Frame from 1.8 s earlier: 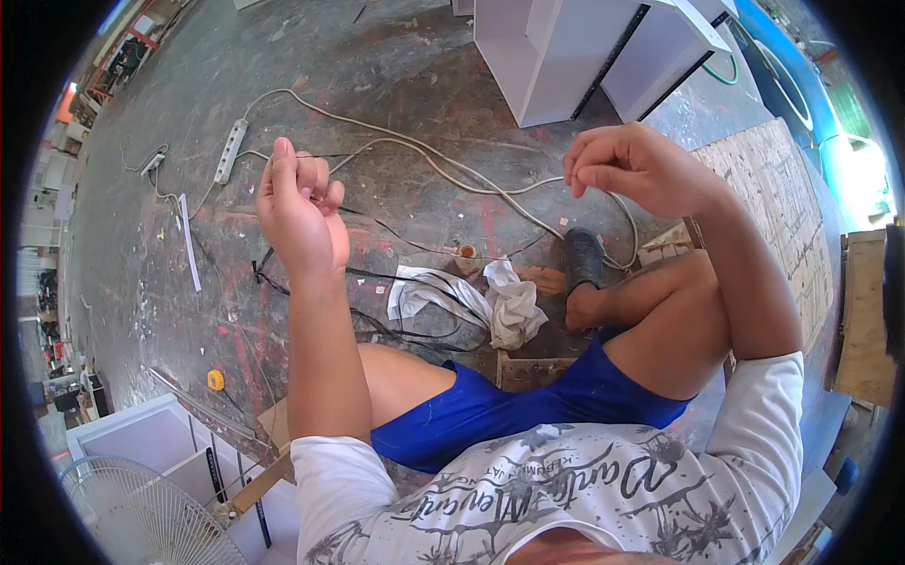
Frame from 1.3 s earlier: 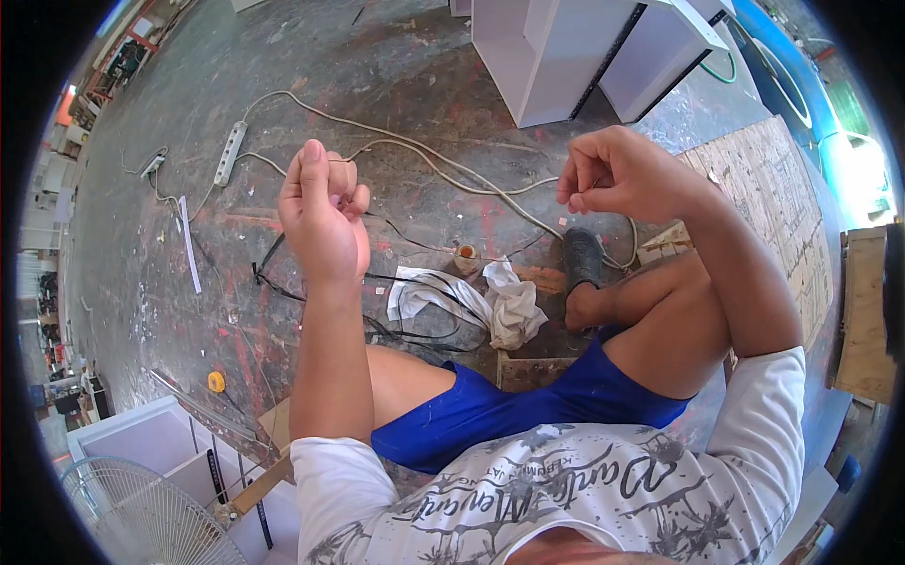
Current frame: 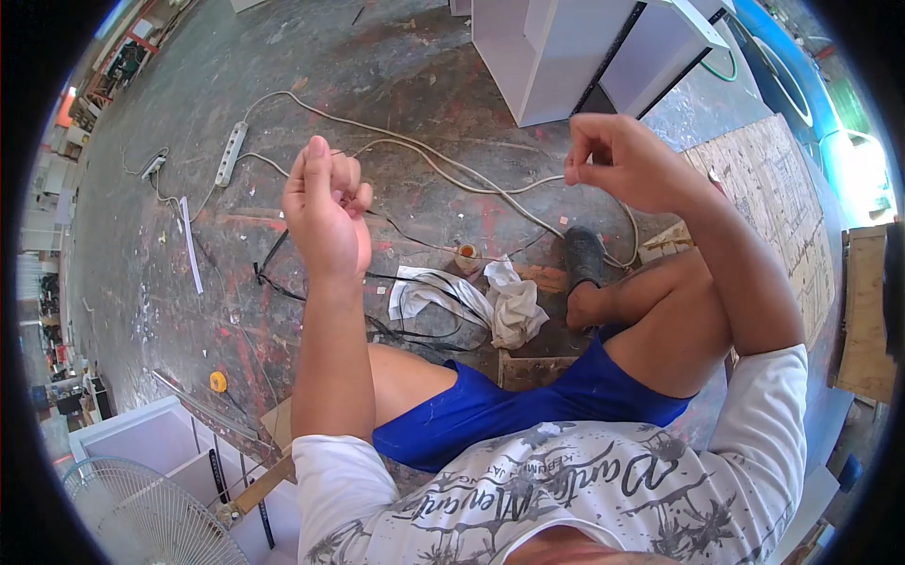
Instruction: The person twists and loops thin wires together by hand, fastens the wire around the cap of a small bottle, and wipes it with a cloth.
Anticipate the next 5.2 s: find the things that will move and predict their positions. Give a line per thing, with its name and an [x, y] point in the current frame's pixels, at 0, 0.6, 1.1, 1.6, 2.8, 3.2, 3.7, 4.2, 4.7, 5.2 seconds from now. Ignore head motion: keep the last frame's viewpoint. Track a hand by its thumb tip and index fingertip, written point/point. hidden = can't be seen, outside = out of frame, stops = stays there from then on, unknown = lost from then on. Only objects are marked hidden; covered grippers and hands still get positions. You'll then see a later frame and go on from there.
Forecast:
thin black wire: [445, 161] [430, 192] [406, 202] [428, 173] [551, 199] [559, 137] [523, 199] [521, 199] [523, 165] [531, 197]
left hand: [313, 137]/[324, 187] [294, 134]/[287, 187] [249, 152]/[246, 193] [230, 160]/[237, 193] [509, 208]/[511, 223] [484, 186]/[488, 201] [512, 206]/[518, 207] [515, 215]/[515, 214] [492, 193]/[486, 186] [511, 211]/[509, 202]
right hand: [572, 173]/[590, 171] [564, 248]/[631, 249] [553, 264]/[612, 268] [625, 178]/[666, 209] [594, 187]/[590, 194] [694, 59]/[672, 69] [545, 209]/[545, 217] [539, 194]/[537, 202] [579, 154]/[584, 159] [533, 197]/[533, 224]

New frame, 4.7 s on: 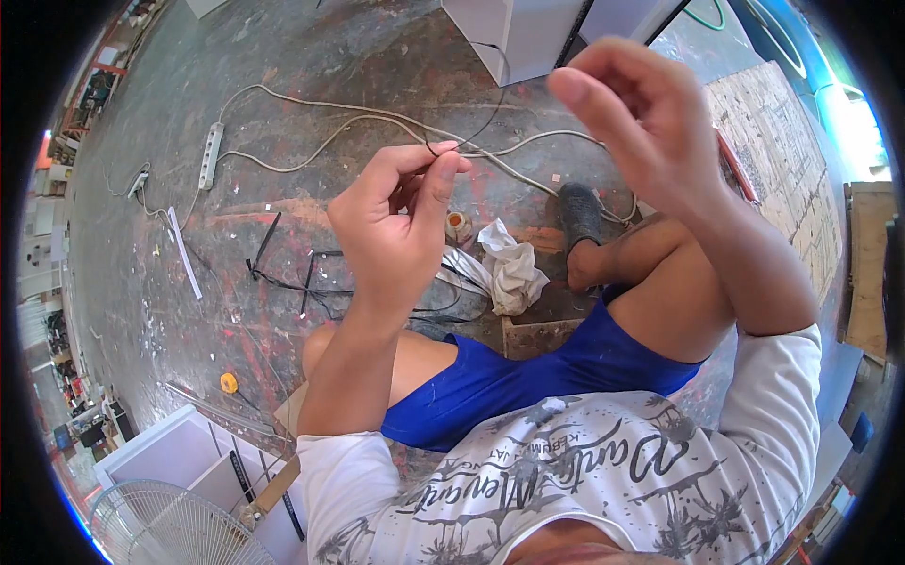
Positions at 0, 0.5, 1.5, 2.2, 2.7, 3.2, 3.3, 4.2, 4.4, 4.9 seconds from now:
thin black wire: [486, 121] [499, 156] [500, 159] [496, 186] [498, 163] [513, 185] [514, 188] [504, 176] [512, 184] [498, 176]
left hand: [454, 156]/[448, 149] [478, 174]/[474, 165] [498, 185]/[485, 179] [495, 210]/[484, 205] [503, 199]/[495, 186] [505, 188]/[501, 183] [503, 185]/[501, 179] [501, 185]/[494, 164] [503, 186]/[504, 173] [488, 179]/[482, 179]
right hand: [546, 99]/[556, 106] [500, 156]/[506, 186] [514, 165]/[517, 161] [517, 185]/[519, 171] [514, 182]/[522, 161] [514, 168]/[513, 154] [516, 171]/[512, 155] [507, 164]/[510, 193] [513, 171]/[521, 198] [508, 186]/[514, 194]

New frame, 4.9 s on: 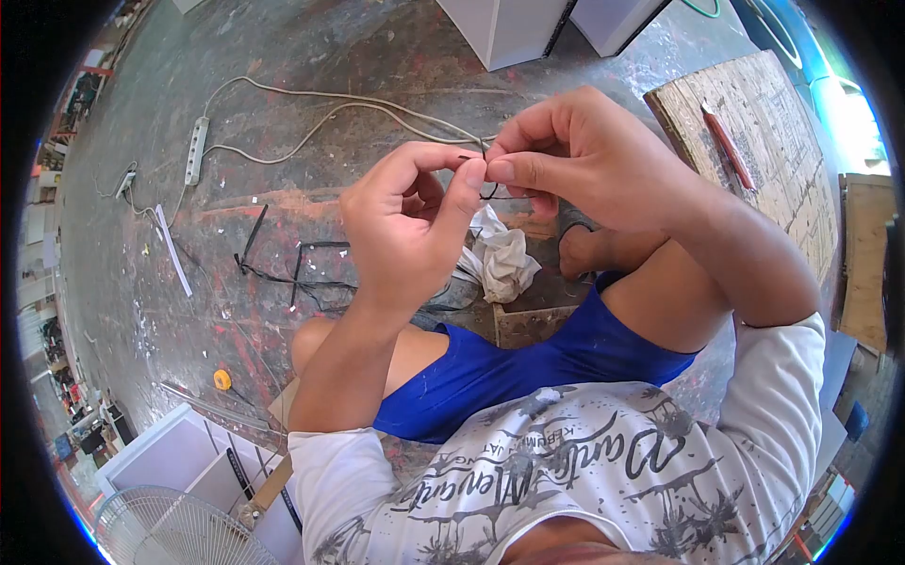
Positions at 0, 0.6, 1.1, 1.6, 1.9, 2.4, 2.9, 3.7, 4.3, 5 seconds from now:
thin black wire: [485, 162] [494, 170] [495, 170] [504, 172] [498, 172] [504, 188] [504, 197] [509, 189] [505, 175] [504, 166]
left hand: [475, 166]/[468, 166] [480, 161]/[476, 149] [482, 171]/[481, 164] [489, 169]/[491, 157] [485, 177]/[490, 173] [493, 202]/[494, 190] [492, 211]/[496, 198] [505, 186]/[490, 182] [493, 195]/[491, 176] [497, 183]/[481, 172]
right hand: [496, 173]/[503, 181] [500, 157]/[509, 181] [519, 159]/[513, 150] [525, 165]/[522, 153] [521, 161]/[521, 150] [524, 171]/[520, 163] [524, 179]/[524, 171] [521, 178]/[528, 187] [526, 166]/[522, 179] [533, 162]/[539, 172]

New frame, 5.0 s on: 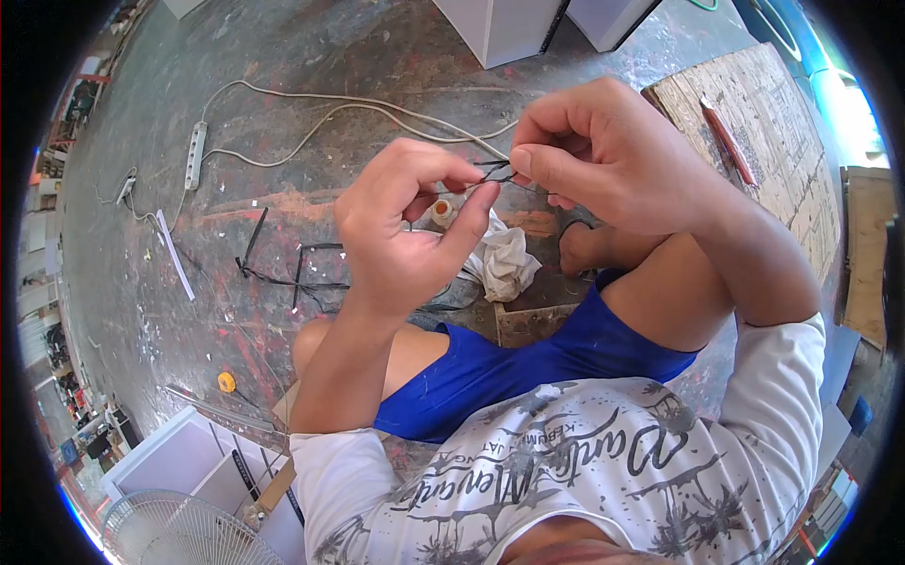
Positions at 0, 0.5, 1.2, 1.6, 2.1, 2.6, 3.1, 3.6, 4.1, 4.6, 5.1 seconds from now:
thin black wire: [495, 169] [489, 167] [481, 162] [486, 166] [499, 165] [496, 173] [493, 186] [487, 188] [479, 181] [469, 163] [511, 177]
left hand: [489, 187]/[471, 177] [475, 180]/[454, 168] [480, 187]/[458, 163] [476, 179]/[452, 148] [482, 186]/[482, 166] [477, 197]/[483, 173] [471, 188]/[477, 175] [484, 193]/[476, 173] [460, 178]/[457, 166] [436, 162]/[434, 158] [470, 223]/[477, 211]
right hand: [523, 164]/[531, 174] [516, 164]/[521, 173] [506, 155]/[505, 165] [518, 162]/[523, 172] [520, 154]/[523, 152] [513, 157]/[517, 145] [511, 178]/[508, 181] [497, 176]/[508, 217] [492, 174]/[504, 196] [517, 153]/[528, 157] [563, 121]/[584, 114]

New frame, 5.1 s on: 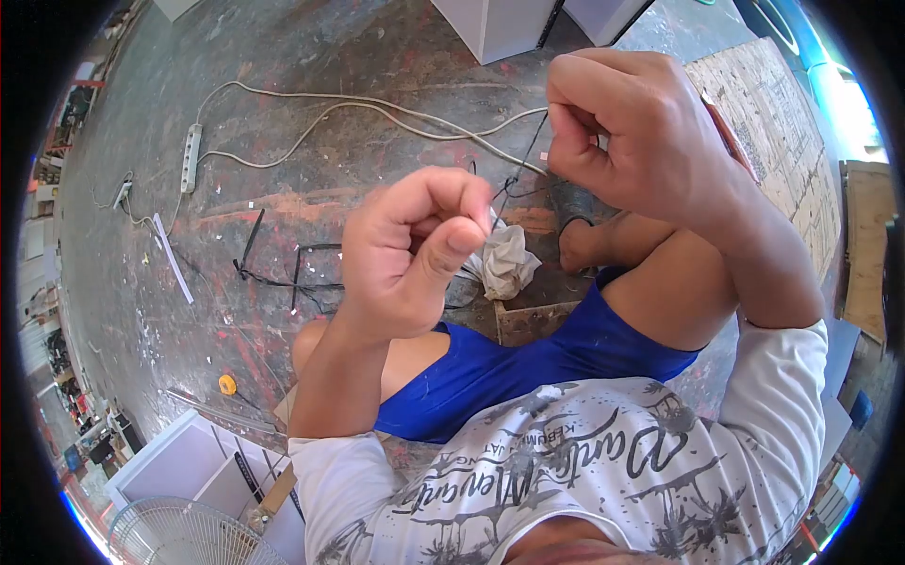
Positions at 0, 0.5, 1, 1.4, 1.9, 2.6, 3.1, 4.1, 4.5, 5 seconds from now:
thin black wire: [511, 182] [468, 171] [447, 144] [423, 151] [481, 158] [506, 199] [502, 197] [404, 137] [469, 146] [435, 155]
left hand: [469, 233]/[475, 217] [393, 159]/[415, 154] [376, 146]/[400, 138] [356, 139]/[368, 131] [408, 159]/[439, 171] [508, 216]/[488, 236] [499, 217]/[482, 230] [379, 156]/[387, 206] [431, 150]/[448, 193] [372, 138]/[393, 175]
right hand: [564, 122]/[587, 115] [564, 90]/[542, 73] [487, 235]/[496, 185] [487, 193]/[499, 180] [564, 55]/[530, 105] [534, 81]/[509, 140] [487, 144]/[492, 180] [526, 82]/[482, 90] [468, 168]/[468, 166] [474, 173]/[489, 179]

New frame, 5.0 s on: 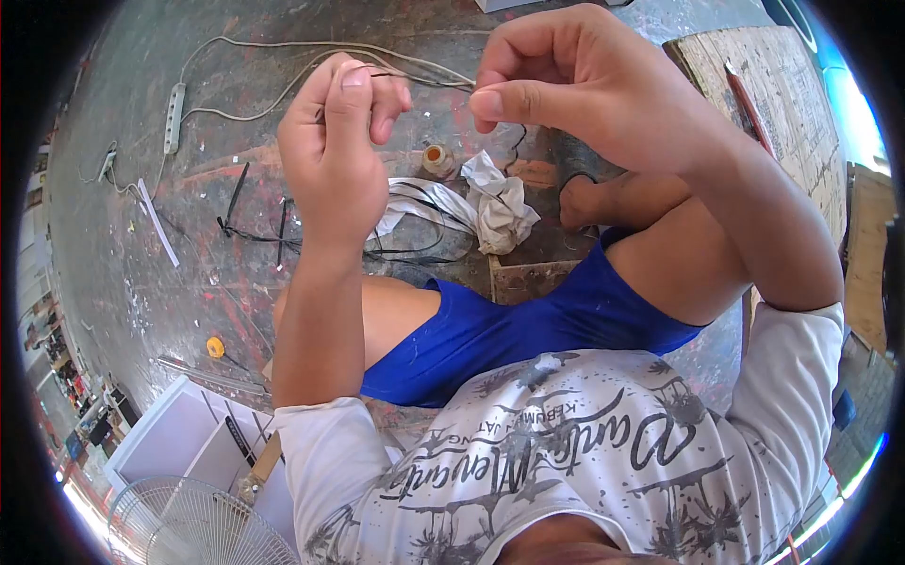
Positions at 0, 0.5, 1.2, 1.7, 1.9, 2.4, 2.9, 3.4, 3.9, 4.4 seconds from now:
thin black wire: [431, 82] [459, 73] [462, 38] [447, 57] [433, 57] [228, 156] [134, 252] [121, 277] hidden hidden
crumpled white cloth: [501, 209] [501, 209] [501, 209] [501, 209] [501, 209] [501, 209] [501, 209] [494, 215] [465, 362] [466, 249]
left hand: [354, 63]/[379, 108] [387, 68]/[407, 85] [366, 62]/[390, 53] [334, 64]/[373, 55] [352, 58]/[378, 52] [92, 221]/[97, 201] [139, 153]/[114, 157] [128, 184]/[110, 163] [437, 291]/[438, 199] [354, 210]/[407, 191]
right hand: [481, 101]/[498, 113] [508, 80]/[523, 75] [540, 10]/[550, 5] [535, 19]/[550, 13] outside outside [564, 174]/[565, 162] [493, 208]/[494, 197] [526, 283]/[493, 259] [527, 213]/[512, 185]

